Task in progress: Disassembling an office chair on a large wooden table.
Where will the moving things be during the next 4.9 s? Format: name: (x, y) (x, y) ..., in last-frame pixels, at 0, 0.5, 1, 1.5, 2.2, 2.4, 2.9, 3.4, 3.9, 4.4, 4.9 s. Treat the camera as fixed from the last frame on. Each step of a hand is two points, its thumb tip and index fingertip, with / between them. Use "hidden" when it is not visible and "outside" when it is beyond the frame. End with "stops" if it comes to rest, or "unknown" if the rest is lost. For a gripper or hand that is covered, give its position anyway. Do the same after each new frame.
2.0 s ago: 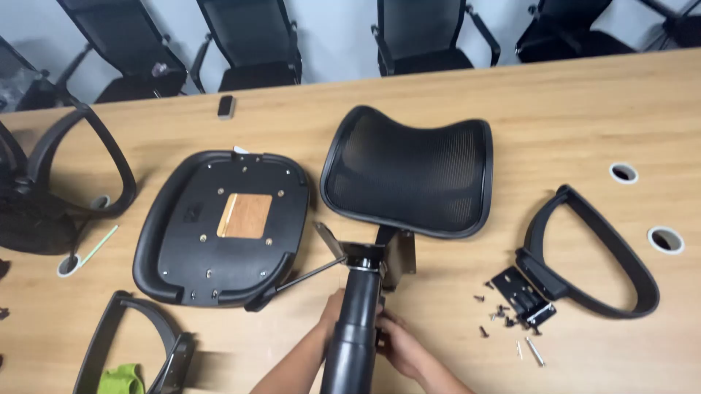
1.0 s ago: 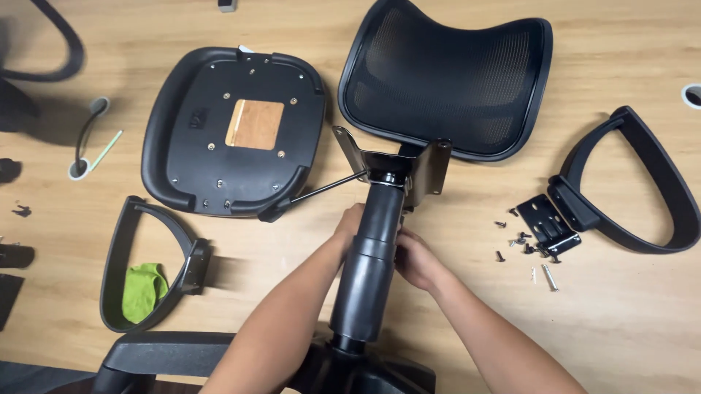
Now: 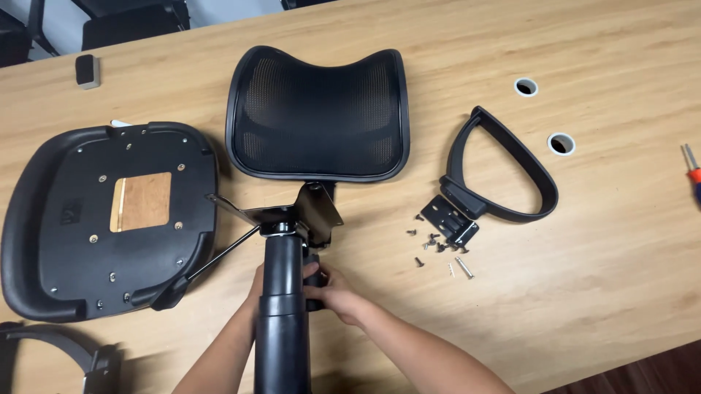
black cylindrical tension knob: (313, 287) (314, 291) (321, 296) (318, 294) (296, 280) (295, 285) (328, 285) (326, 278) (323, 270) (317, 273) (317, 278)
left hand: (314, 266)/(306, 263) (315, 267)/(308, 264) (318, 273)/(309, 264) (312, 269)/(310, 266) (331, 291)/(327, 285) (341, 275)/(337, 270) (326, 268)/(317, 256) (327, 264)/(316, 261) (326, 263)/(311, 256) (318, 259)/(310, 253) (316, 260)/(309, 260)
right hand: (301, 290)/(302, 269) (306, 289)/(312, 272) (317, 281)/(305, 277) (305, 287)/(305, 279) (283, 291)/(294, 275) (292, 283)/(288, 269) (318, 276)/(315, 273) (318, 272)/(316, 270) (304, 283)/(317, 266) (309, 275)/(321, 267) (313, 275)/(306, 268)

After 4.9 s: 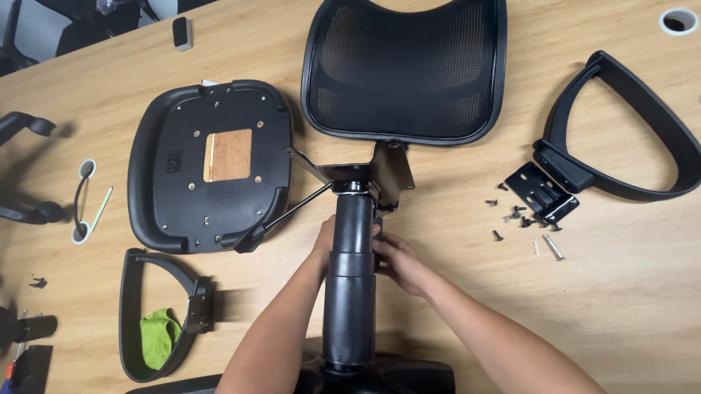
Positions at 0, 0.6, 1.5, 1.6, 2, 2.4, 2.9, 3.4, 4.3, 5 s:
left hand: (377, 229)/(370, 227) (377, 234)/(367, 228) (380, 231)/(369, 229) (380, 231)/(369, 227) (382, 230)/(367, 227) (380, 231)/(364, 232) (379, 232)/(364, 232) (378, 227)/(366, 230) (377, 254)/(370, 239) (367, 245)/(364, 238)
right hand: (374, 242)/(366, 234) (363, 251)/(369, 232) (374, 247)/(370, 236) (368, 250)/(369, 234) (376, 243)/(375, 231) (400, 225)/(375, 236) (389, 234)/(368, 246) (375, 237)/(372, 237) (380, 245)/(375, 237) (370, 255)/(369, 239)

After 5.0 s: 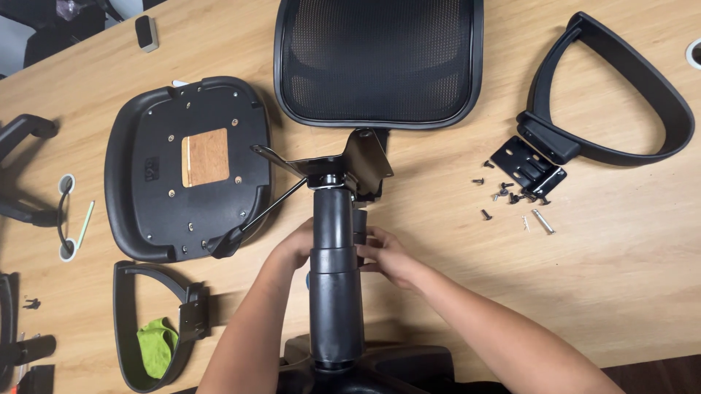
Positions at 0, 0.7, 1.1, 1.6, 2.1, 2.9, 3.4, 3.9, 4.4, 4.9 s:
black cylindrical tension knob: (360, 239) (367, 242) (362, 245) (362, 243) (364, 238) (363, 243) (364, 254) (367, 282) (369, 297) (376, 261)
left hand: (351, 238)/(349, 230) (366, 242)/(363, 246) (365, 249)/(362, 242) (367, 238)/(362, 228) (369, 255)/(366, 251) (366, 252)/(365, 219) (357, 264)/(359, 248) (363, 285)/(369, 283) (364, 304)/(364, 291) (385, 277)/(374, 243)
right hand: (355, 248)/(355, 230) (388, 183)/(378, 173) (362, 202)/(357, 187) (362, 201)/(359, 190) (368, 202)/(360, 189) (364, 209)/(355, 220) (352, 234)/(347, 238) (353, 265)/(348, 263) (372, 286)/(371, 266) (387, 264)/(382, 228)

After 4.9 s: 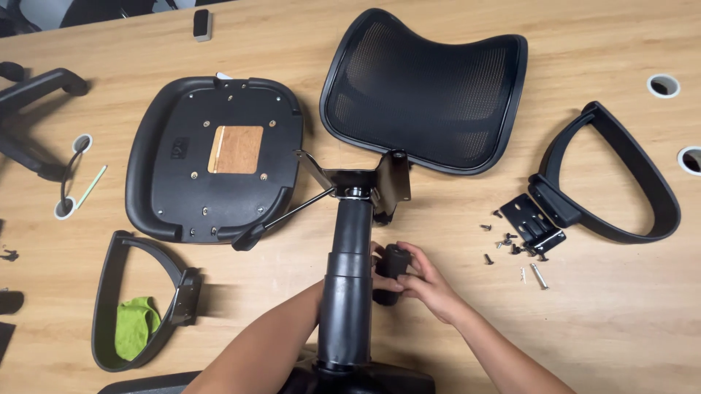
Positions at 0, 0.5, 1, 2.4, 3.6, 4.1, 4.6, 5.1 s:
black cylindrical tension knob: (390, 274) (409, 258) (481, 255) hidden hidden hidden (486, 252) (486, 252)
long silver bolt: hidden hidden hidden hidden hidden hidden (443, 222) (461, 297)
left hand: (400, 290)/(388, 257) (403, 288)/(396, 242) (378, 266)/(369, 261) (363, 228)/(365, 235) (340, 227)/(364, 239) (367, 237)/(368, 235) (361, 238)/(349, 225) (340, 237)/(345, 234)
right hand: (400, 279)/(399, 245) (399, 285)/(415, 235) (471, 267)/(497, 241) (390, 174)/(383, 182) (379, 159)/(371, 169) (403, 152)/(403, 162) (435, 212)/(434, 206) (442, 299)/(450, 285)

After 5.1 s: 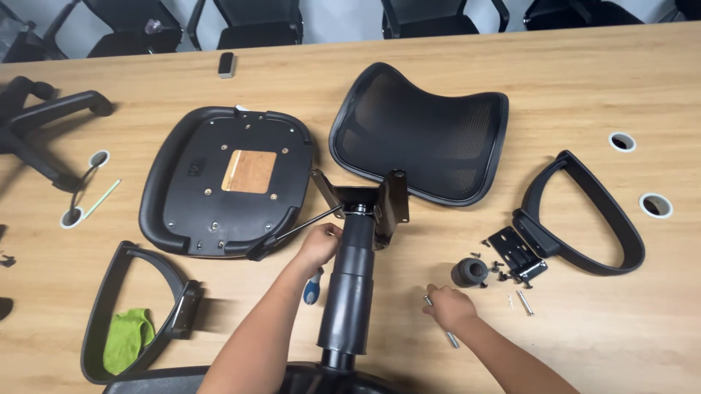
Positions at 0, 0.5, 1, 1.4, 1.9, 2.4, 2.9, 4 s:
black chair base with gas cylinder and seat plate: (349, 293) (349, 293) (349, 293) (330, 286) (328, 279) (305, 295) (280, 318) (226, 351)
long silver bolt: (444, 324) (445, 308) (447, 293) (448, 281) (462, 304) stops
left hand: (339, 241)/(343, 239) (338, 248)/(337, 248) (324, 231)/(331, 234) (329, 211)/(324, 219) (340, 222)/(336, 220) (311, 233)/(304, 225) (268, 273)/(257, 248) (208, 363)/(174, 327)
right hand: (425, 310)/(433, 299) (450, 306)/(448, 301) (447, 305)/(442, 297) (447, 303)/(442, 296) (353, 247)/(343, 250) (310, 291)/(303, 271) outside/(270, 343) outside/(230, 337)

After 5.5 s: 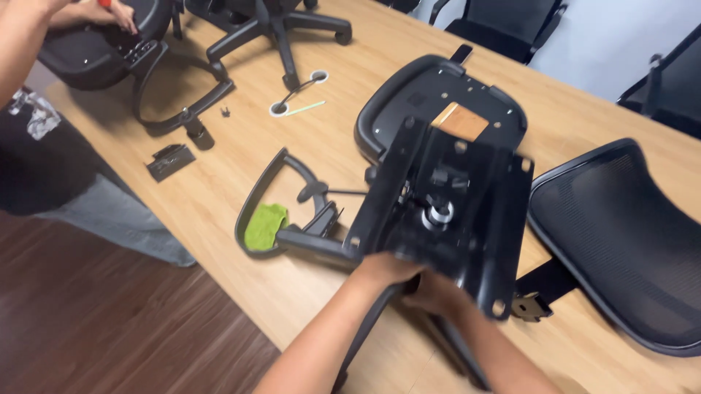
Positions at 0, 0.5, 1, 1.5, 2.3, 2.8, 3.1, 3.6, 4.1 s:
black chair base with gas cylinder and seat plate: (411, 268) (468, 284) (415, 264) (379, 209) (389, 204) stops
black mesh backrest: (624, 250) (624, 250) (624, 250) (624, 250) (624, 250) (624, 250) (624, 250) (666, 267) (663, 281)
blue-handled screwdriver: (411, 256) (411, 256) hidden hidden (381, 291) (471, 300) (482, 339) (524, 368) (543, 370)
left hand: (437, 254)/(430, 216) (489, 282)/(473, 253) (433, 251)/(427, 224) (386, 190)/(382, 168) (458, 232)/(438, 212) (498, 299)/(490, 286) (558, 310)/(539, 302) (597, 345)/(572, 351) (544, 284)/(531, 313)
right hand: (406, 302)/(411, 267) (416, 305)/(416, 277) (403, 267)/(412, 239) (395, 258)/(409, 220) (408, 293)/(400, 282) (487, 320)/(498, 305) (499, 350)/(512, 340) (559, 380)/(567, 365) (582, 383)/(592, 366)

